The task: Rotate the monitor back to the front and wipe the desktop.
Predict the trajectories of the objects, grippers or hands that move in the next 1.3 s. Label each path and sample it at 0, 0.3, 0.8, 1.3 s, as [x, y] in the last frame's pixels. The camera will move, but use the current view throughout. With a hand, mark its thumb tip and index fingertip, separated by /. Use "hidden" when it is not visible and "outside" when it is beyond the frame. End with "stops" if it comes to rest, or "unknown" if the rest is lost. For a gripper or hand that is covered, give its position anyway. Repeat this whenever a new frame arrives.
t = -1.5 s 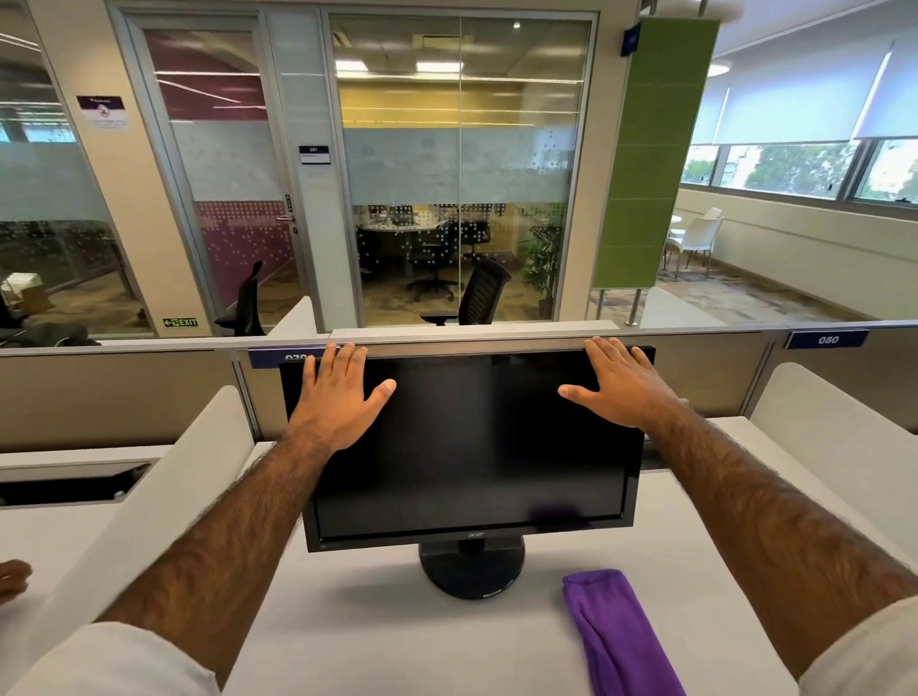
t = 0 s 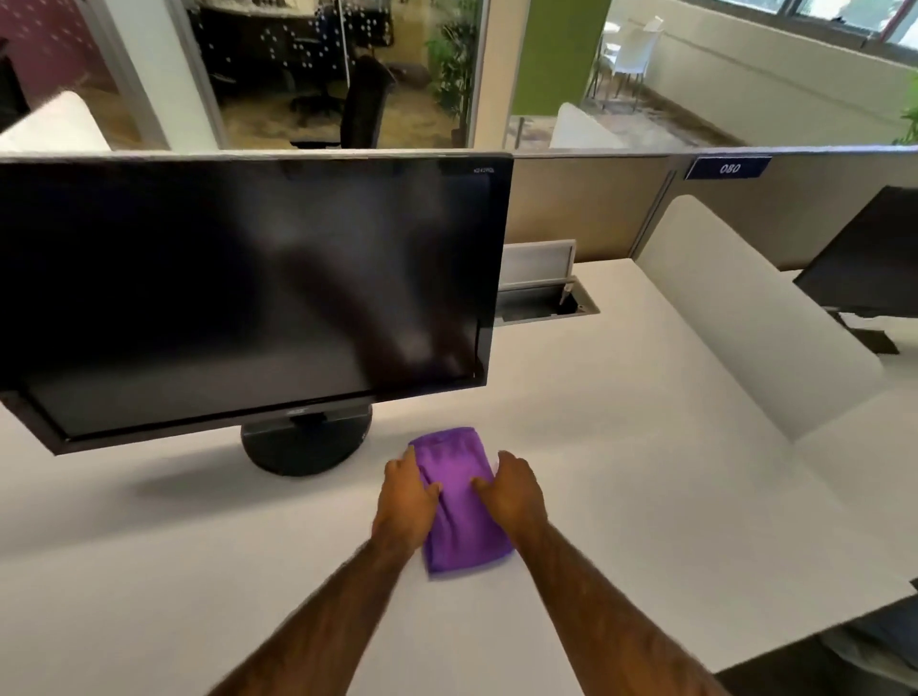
purple cloth: [460, 501] [497, 482] [573, 388] [552, 388]
left hand: [438, 484]/[420, 456] [467, 463]/[467, 452] [545, 367]/[551, 359] [555, 382]/[531, 361]
right hand: [475, 481]/[496, 468] [519, 456]/[519, 457] [586, 371]/[584, 366] [553, 388]/[556, 364]

